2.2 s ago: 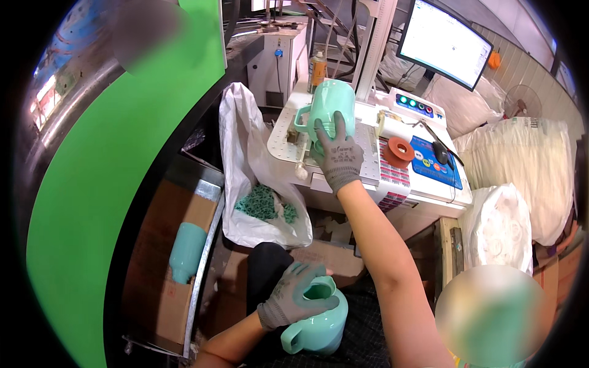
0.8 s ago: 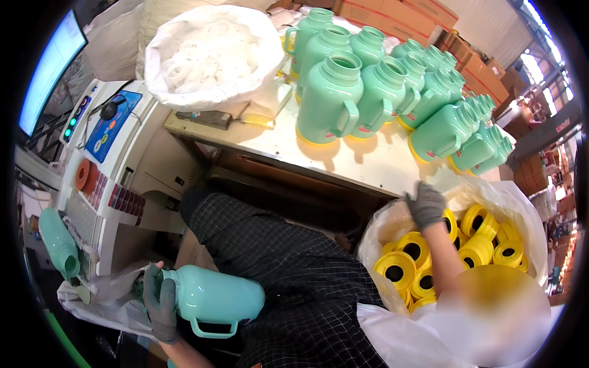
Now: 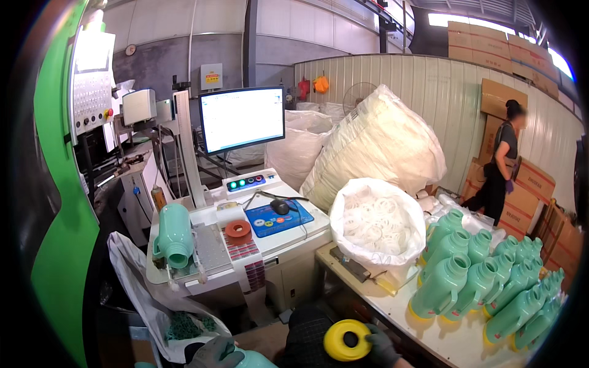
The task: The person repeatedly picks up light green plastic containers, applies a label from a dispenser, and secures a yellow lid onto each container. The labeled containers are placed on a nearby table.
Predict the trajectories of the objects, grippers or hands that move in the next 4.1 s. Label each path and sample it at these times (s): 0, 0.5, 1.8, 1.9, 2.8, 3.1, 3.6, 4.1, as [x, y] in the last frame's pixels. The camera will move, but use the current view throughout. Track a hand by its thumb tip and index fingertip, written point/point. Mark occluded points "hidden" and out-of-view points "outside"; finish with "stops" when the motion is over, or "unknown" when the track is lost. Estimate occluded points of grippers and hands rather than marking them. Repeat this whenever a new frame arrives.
light green plastic jug: [250, 361] [270, 357] outside [299, 366] [303, 337] [326, 342] [484, 316] hidden
yellow plastic lid: [347, 340] [339, 343] [340, 344] [347, 337] [350, 325] [367, 338] [456, 338] hidden
left hand: [239, 355]/[234, 340] [216, 352]/[225, 346] [255, 364]/[268, 362] [259, 364]/[272, 362] [226, 337]/[238, 340] [266, 343]/[261, 325] [297, 357]/[294, 343] outside/[230, 360]
right hand: [366, 339]/[357, 326] [324, 360]/[332, 342] outside/[338, 350] [350, 367]/[347, 340] [353, 337]/[351, 301] outside/[326, 365] [470, 335]/[475, 339] [385, 352]/[388, 342]

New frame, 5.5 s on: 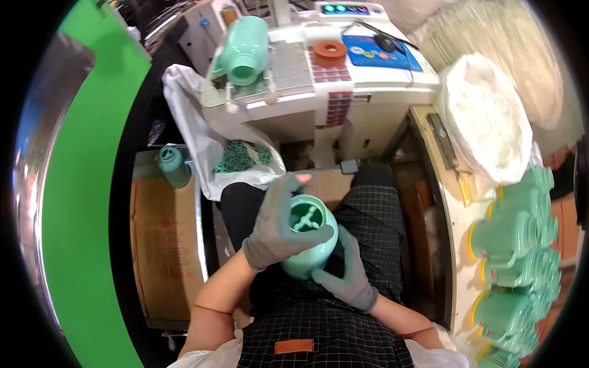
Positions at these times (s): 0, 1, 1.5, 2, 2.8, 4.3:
light green plastic jug: [306, 236] [309, 251] [309, 253] [321, 249] [331, 242] [313, 253]
translucent white ring: hidden hidden hidden hidden [363, 198] [338, 236]
green plastic sprue: [306, 218] [433, 214] hidden hidden hidden hidden
left hand: [324, 236]/[306, 179] [340, 272]/[346, 222] [330, 284]/[343, 238] [346, 259]/[351, 221] [360, 232]/[360, 195] [337, 231]/[338, 219]
right hand: [315, 275]/[335, 229] [446, 207]/[442, 196] [323, 189]/[330, 167] [485, 168]/[490, 162] [359, 218]/[361, 207] [321, 264]/[335, 252]

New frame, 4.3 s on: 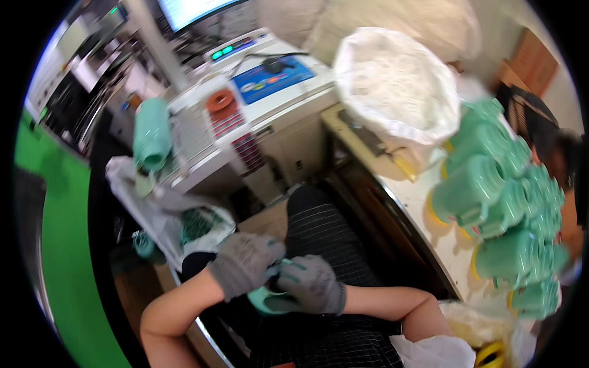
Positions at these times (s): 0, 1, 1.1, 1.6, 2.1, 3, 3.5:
light green plastic jug: [152, 134] [152, 134] [152, 134] [152, 134] [152, 134] [152, 134] [146, 151]
light green plastic jug: [274, 293] [341, 207] [339, 206] [335, 209] [334, 211] [338, 209] [279, 126]
strip of red labels: [239, 143] [250, 157] [249, 159] [247, 157] [247, 164] [244, 146] [244, 146]
red and white label: hidden hidden hidden hidden [254, 209] [320, 185] [245, 103]
left hand: [277, 269]/[273, 259] [258, 200]/[245, 191] [252, 204]/[240, 192] [250, 204]/[243, 195] [251, 213]/[246, 209] [245, 210]/[232, 209] [160, 182]/[145, 161]
right hand: [274, 302]/[283, 287] [373, 257]/[399, 220] [370, 255]/[398, 216] [361, 260]/[389, 221] [357, 263]/[389, 225] [359, 255]/[388, 218] [311, 179]/[344, 128]

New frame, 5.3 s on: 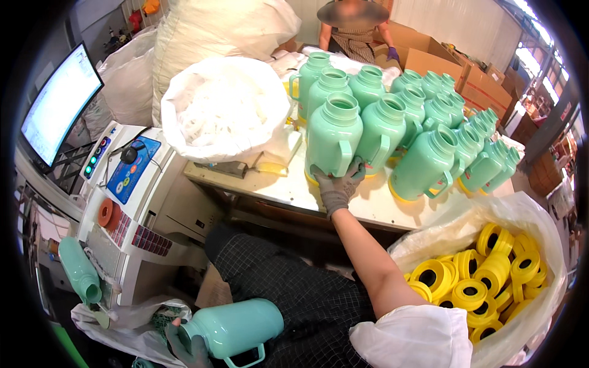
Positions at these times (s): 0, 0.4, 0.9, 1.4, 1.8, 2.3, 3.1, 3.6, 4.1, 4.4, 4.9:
light green plastic jug: [422, 166] [422, 166] [431, 155] [433, 145] stops
light green plastic jug: [235, 329] [235, 330] [235, 325] [237, 325] [237, 324] [234, 332] [222, 298] [218, 310] [197, 309] [210, 314] [227, 292]
yellow plastic lid: [400, 195] [400, 195] [406, 180] [412, 173] stops
yellow plastic lid: hidden hidden hidden hidden hidden [446, 218] [252, 257] [177, 293] [200, 259] [247, 262] [336, 234]
left hand: [192, 333]/[176, 319] [200, 341]/[177, 324] [195, 330]/[176, 311] [199, 334]/[179, 315] [187, 326]/[177, 308] [191, 336]/[178, 318] [198, 341]/[199, 328] [204, 339]/[212, 326] [184, 350]/[181, 339] [196, 355]/[158, 336] [233, 311]/[171, 290]
right hand: [312, 169]/[361, 158] [308, 169]/[349, 153] [386, 191]/[403, 170] [388, 193]/[402, 174] [462, 239]/[470, 235] [421, 224]/[425, 208] [273, 255]/[271, 238] [245, 288]/[222, 263] [235, 260]/[230, 252] [241, 249]/[232, 257] [262, 313]/[261, 297]

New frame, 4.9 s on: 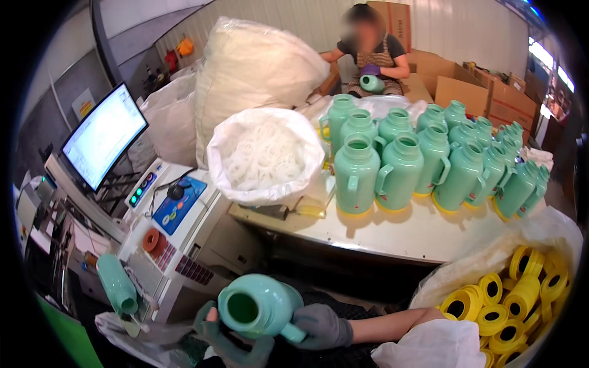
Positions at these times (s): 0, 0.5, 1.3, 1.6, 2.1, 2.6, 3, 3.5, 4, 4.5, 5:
light green plastic jug: [260, 308] [450, 206] hidden hidden hidden [448, 201] stops
light green plastic jug: outside outside outside outside outside outside outside outside outside outside [236, 358]
yellow plastic lid: [359, 271] [426, 238] hidden hidden hidden [426, 232] stops
left hand: [264, 331]/[212, 307] [289, 329]/[276, 311] [191, 364]/[176, 365] outside outside outside/[199, 363] [287, 359]/[245, 325] outside/[243, 341] outside outside [255, 367]/[229, 341]
right hand: [291, 337]/[292, 322] [448, 221]/[452, 222] [281, 296]/[267, 280] [249, 312]/[241, 302] [252, 319]/[238, 308] outside/[227, 366] [271, 355]/[261, 353] [284, 363]/[272, 358] [229, 332]/[231, 334] [186, 340]/[174, 322] [280, 242]/[283, 243]

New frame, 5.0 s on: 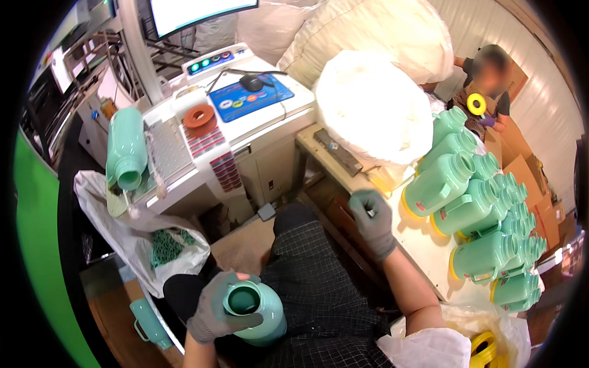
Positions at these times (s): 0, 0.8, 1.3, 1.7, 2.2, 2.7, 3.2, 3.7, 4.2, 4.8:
light green plastic jug: [254, 313] [261, 323] [259, 327] [261, 333] [257, 321] [253, 322] [259, 316] [303, 291] [325, 218] [320, 218]
translucent white ring: hidden hidden [399, 101] [271, 250] [259, 296] [261, 303] [268, 297] hidden hidden hidden
left hand: [258, 322]/[244, 281] [280, 300]/[263, 266] [281, 295]/[262, 261] [283, 291]/[248, 251] [277, 310]/[262, 301] [249, 296]/[249, 281] [262, 284]/[260, 269] [271, 240]/[255, 221] [219, 185]/[204, 173] [213, 170]/[208, 163]
right hand: [354, 199]/[355, 201] [376, 113]/[382, 110] [387, 105]/[393, 104] [284, 241]/[277, 225] [278, 323]/[266, 302] [263, 321]/[267, 306] [276, 324]/[284, 308] [361, 283]/[350, 261] [353, 269]/[373, 231] [343, 274]/[366, 231]

